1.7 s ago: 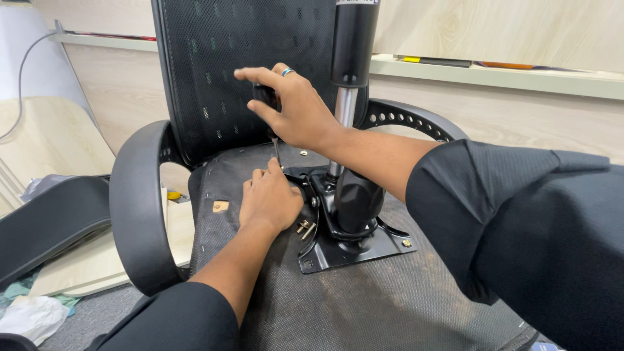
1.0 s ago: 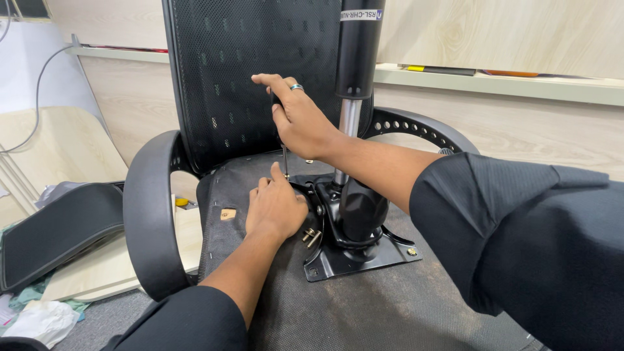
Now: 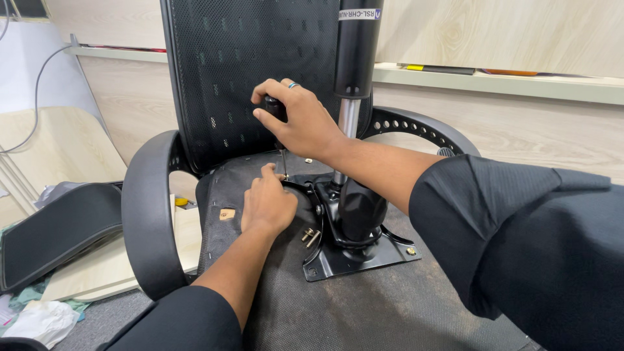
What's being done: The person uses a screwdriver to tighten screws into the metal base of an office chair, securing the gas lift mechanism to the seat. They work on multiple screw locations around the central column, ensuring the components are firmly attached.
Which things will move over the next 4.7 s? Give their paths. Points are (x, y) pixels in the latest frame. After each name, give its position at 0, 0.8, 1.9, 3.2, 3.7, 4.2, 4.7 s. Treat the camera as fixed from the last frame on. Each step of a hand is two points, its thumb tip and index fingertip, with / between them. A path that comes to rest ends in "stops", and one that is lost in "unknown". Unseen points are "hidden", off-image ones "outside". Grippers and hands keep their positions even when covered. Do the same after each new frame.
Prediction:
right hand: (263, 114)/(259, 96) (266, 110)/(253, 81) (270, 106)/(257, 64) (269, 104)/(254, 70) (268, 107)/(256, 84) (268, 111)/(258, 90) (268, 113)/(253, 88)

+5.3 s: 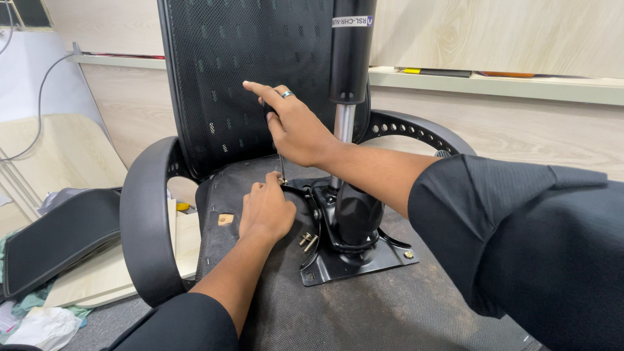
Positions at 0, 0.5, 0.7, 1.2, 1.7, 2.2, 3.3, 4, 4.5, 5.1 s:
black-handled screwdriver: (278, 139) (278, 141) (279, 142) (278, 146) (294, 131) (322, 162) (346, 173) (348, 183) stops
brass screw: hidden hidden hidden hidden hidden (311, 235) (306, 259) (306, 270) stops
left hand: (283, 203)/(274, 176) (283, 199)/(276, 176) (284, 199)/(276, 176) (284, 201)/(277, 176) (292, 224)/(294, 210) (309, 238)/(314, 230) (312, 264)/(315, 249) (319, 273)/(312, 258) (316, 276)/(315, 261) (308, 273)/(302, 250)
right hand: (269, 115)/(245, 81) (269, 123)/(248, 85) (266, 126)/(253, 98) (264, 130)/(252, 106) (292, 115)/(288, 81) (324, 140)/(327, 99) (353, 136)/(351, 107) (352, 144)/(349, 117) stops

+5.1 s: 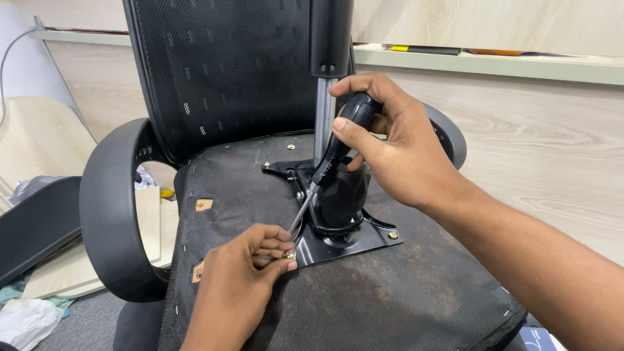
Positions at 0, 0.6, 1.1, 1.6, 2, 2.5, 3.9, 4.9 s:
black-handled screwdriver: (329, 165) (333, 165) (337, 166) (336, 166) (330, 165) (316, 170) (292, 169) (285, 172)
left hand: (292, 259)/(285, 237) (293, 251)/(284, 236) (298, 253)/(289, 233) (296, 253)/(290, 230) (299, 257)/(291, 235) (302, 256)/(291, 231) (303, 255)/(296, 234) (305, 253)/(299, 236)
right hand: (335, 124)/(332, 95) (340, 121)/(337, 92) (342, 123)/(340, 93) (343, 124)/(340, 94) (333, 124)/(328, 88) (313, 135)/(304, 93) (279, 123)/(239, 89) (260, 130)/(239, 99)

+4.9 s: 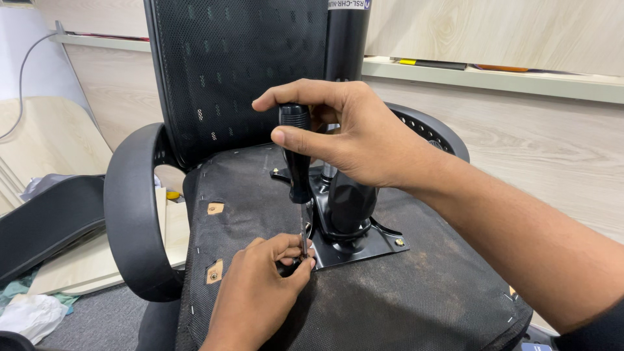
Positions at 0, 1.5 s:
black-handled screwdriver: (299, 180) (324, 187)
right hand: (278, 140)/(259, 109) (315, 160)/(301, 113)

